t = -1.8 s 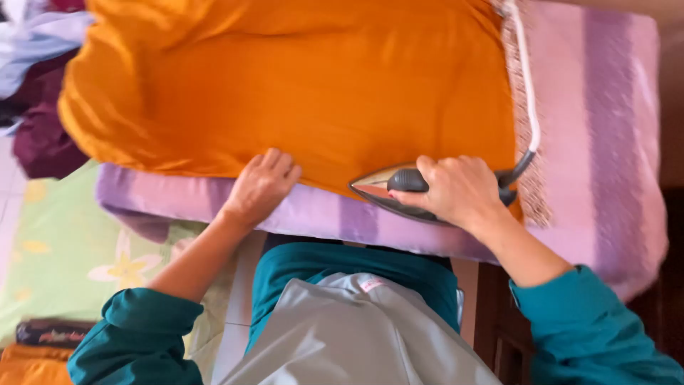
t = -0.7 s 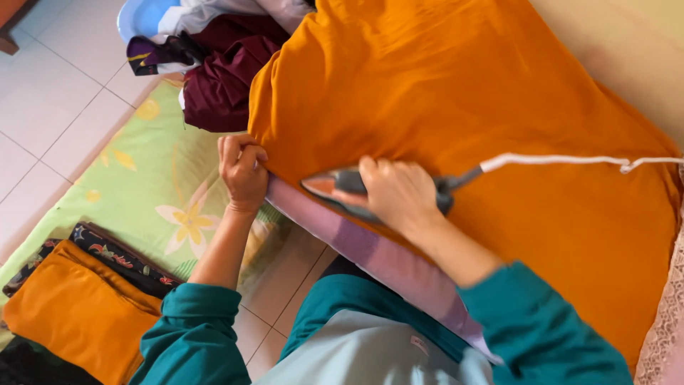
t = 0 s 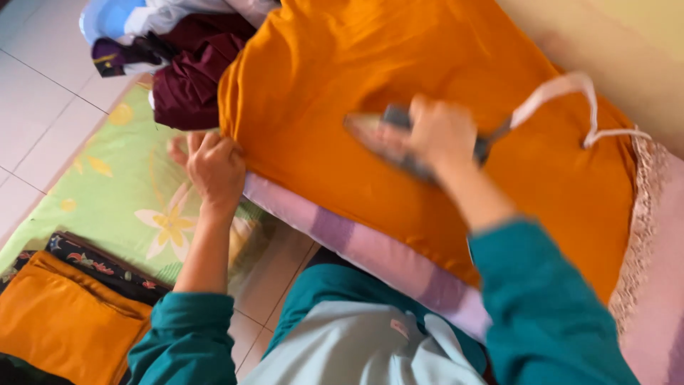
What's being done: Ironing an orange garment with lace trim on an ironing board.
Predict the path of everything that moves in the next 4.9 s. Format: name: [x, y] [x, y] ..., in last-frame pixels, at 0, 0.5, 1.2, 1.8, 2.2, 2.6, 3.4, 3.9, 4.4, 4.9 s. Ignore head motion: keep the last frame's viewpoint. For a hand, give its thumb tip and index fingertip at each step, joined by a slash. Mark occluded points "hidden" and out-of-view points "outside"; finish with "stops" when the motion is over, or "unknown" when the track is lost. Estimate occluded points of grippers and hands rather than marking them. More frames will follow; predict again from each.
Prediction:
grey electric iron: [417, 144] [468, 202] [558, 222] [606, 230] [600, 313] [642, 251] [409, 227] [390, 211] [529, 244] [596, 231]
left hand: [231, 153]/[233, 153] [379, 163]/[377, 125] [428, 181]/[429, 142] [424, 181]/[426, 140] [473, 208]/[482, 164] [465, 209]/[472, 167] [282, 160]/[273, 136] [283, 160]/[263, 131] [413, 163]/[414, 128] [414, 170]/[413, 131]
right hand: [378, 131]/[421, 121] [421, 197]/[465, 195] [504, 200]/[544, 205] [544, 210]/[584, 212] [522, 295]/[559, 288] [581, 214]/[622, 225] [371, 232]/[406, 210] [348, 203]/[388, 185] [461, 233]/[498, 223] [523, 220]/[558, 207]

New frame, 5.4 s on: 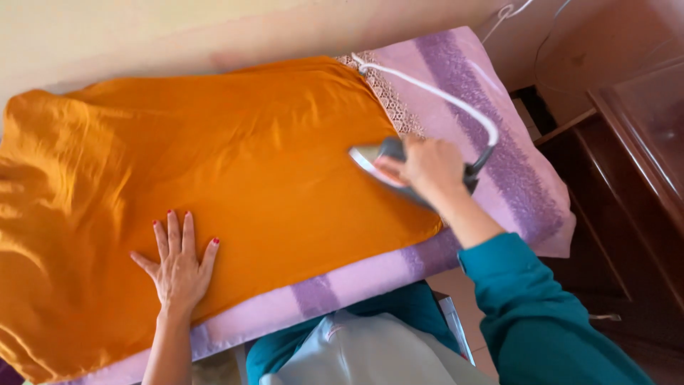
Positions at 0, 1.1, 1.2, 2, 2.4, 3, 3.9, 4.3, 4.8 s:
grey electric iron: [411, 171] [475, 99] stops
orange garment with lace trim: [203, 198] [223, 182] [218, 184] [218, 179] [218, 175] [231, 213] [233, 182] [275, 190] [289, 176]
left hand: [215, 241]/[189, 215] [76, 332]/[43, 297] [64, 334]/[30, 299] unknown
right hand: [375, 168]/[412, 157] [420, 197]/[438, 195] [431, 202]/[432, 192] unknown

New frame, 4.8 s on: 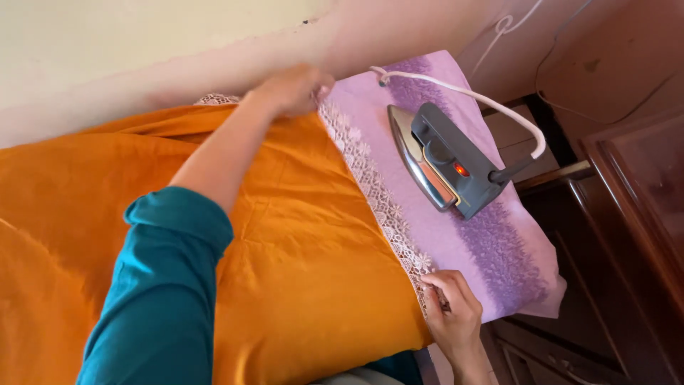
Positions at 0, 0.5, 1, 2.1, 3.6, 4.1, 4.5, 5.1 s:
grey electric iron: [447, 160] [447, 160] [447, 160] [407, 335] [387, 158] [413, 282] [373, 242] [374, 310]
orange garment with lace trim: [224, 257] [247, 253] [185, 237] [200, 263] stops
left hand: [313, 94]/[315, 103] [305, 102]/[316, 98] [333, 100]/[346, 83] [351, 188]/[360, 168] [387, 336]/[408, 284] [370, 383]/[381, 348] outside/[389, 360] [288, 348]/[283, 319]
right hand: [431, 284]/[422, 279] [425, 277]/[415, 260] [451, 275]/[433, 262] [365, 335]/[395, 316] [349, 125]/[381, 122] [375, 260]/[408, 250] [311, 253]/[368, 225] [318, 320]/[364, 292]

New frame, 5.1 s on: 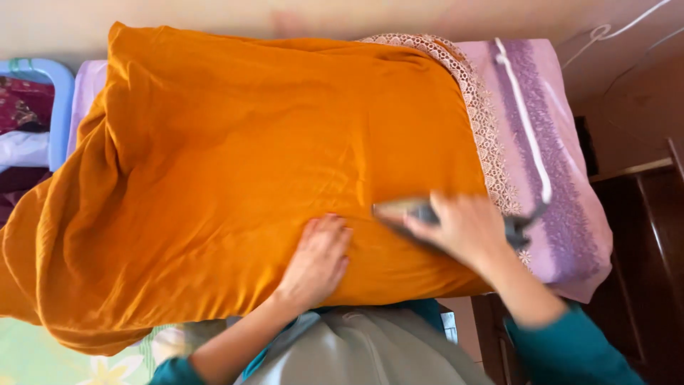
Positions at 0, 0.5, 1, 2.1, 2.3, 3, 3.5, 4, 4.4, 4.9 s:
grey electric iron: [449, 226] [384, 106] [368, 255] [249, 143] [238, 174] [287, 185] [345, 113] [381, 239] [399, 106] [432, 201]
left hand: [348, 258]/[352, 229] [321, 275]/[296, 237] [194, 250]/[173, 222] [126, 270]/[102, 249] [120, 272]/[95, 249] [124, 262]/[102, 243] [267, 219]/[236, 185] [297, 183]/[280, 151] [301, 187]/[287, 154] [300, 188]/[287, 157]
right hand: [400, 222]/[439, 212] [341, 112]/[378, 91] [329, 283]/[355, 249] [200, 164]/[233, 130] [184, 188]/[221, 161] [243, 203]/[277, 172] [300, 124]/[337, 98] [340, 263]/[365, 231] [356, 115]/[387, 92] [383, 202]/[418, 184]

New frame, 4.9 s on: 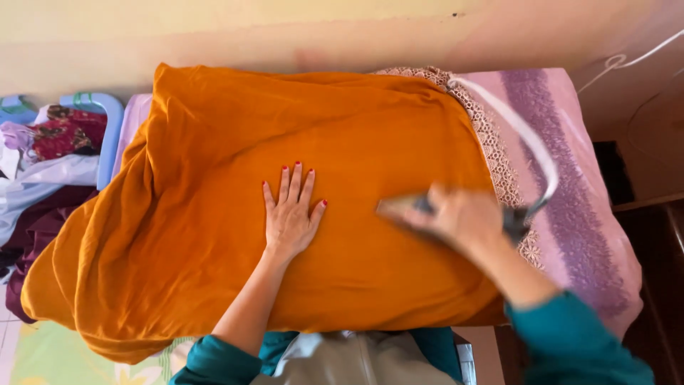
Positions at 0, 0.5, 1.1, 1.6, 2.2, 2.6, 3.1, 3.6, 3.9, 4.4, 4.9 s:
grey electric iron: [451, 218] [427, 211] [366, 172] [307, 152] [318, 147] [352, 261] [372, 192] [429, 144] [392, 211] [503, 155] [396, 188]
left hand: [324, 202]/[313, 172] [314, 196]/[301, 167] [221, 248]/[213, 228] [176, 268]/[166, 250] [177, 263]/[168, 244] [228, 229]/[213, 211] [284, 206]/[272, 178] [282, 208]/[269, 180] [276, 210]/[264, 182] [280, 209]/[267, 180] [272, 212]/[252, 186]
right hand: [403, 218]/[438, 201] [386, 232]/[408, 202] [319, 177]/[347, 160] [256, 166]/[286, 142] [267, 162]/[298, 139] [310, 291]/[331, 258] [326, 206]/[355, 183] [383, 143]/[420, 133] [341, 212]/[379, 195] [461, 131]/[498, 128] [351, 195]/[379, 168]

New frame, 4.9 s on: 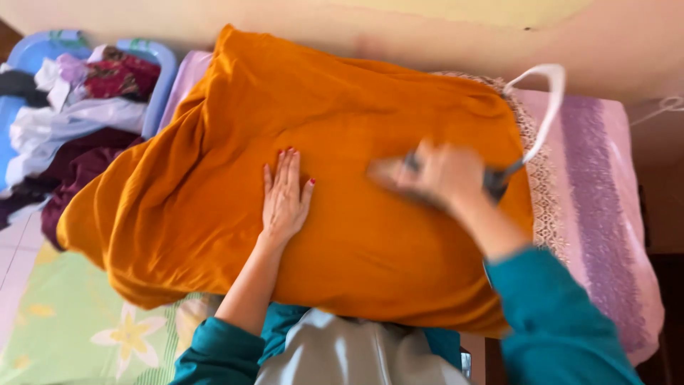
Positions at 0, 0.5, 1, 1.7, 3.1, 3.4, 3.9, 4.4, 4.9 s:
grey electric iron: [436, 180] [352, 233] [329, 219] [381, 238] [601, 149] [612, 154] [607, 159] stops
orange garment with lace trim: [310, 182] [310, 182] [310, 182] [310, 182] [310, 182] [310, 182] [321, 179] [319, 215] [334, 206]
left hand: [312, 182]/[296, 153] [199, 177]/[184, 157] [200, 173]/[183, 153] [198, 174]/[182, 154] [202, 165]/[204, 153] [207, 167]/[197, 159] [184, 168]/[185, 164] [137, 281]/[157, 277] [347, 187]/[341, 191]
right hand: [396, 176]/[426, 157] [317, 257]/[331, 223] [285, 231]/[315, 206] [340, 254]/[363, 224] [587, 103]/[624, 120] [575, 139]/[595, 148] [533, 202]/[539, 200] [568, 308]/[565, 305] [543, 315]/[557, 313]

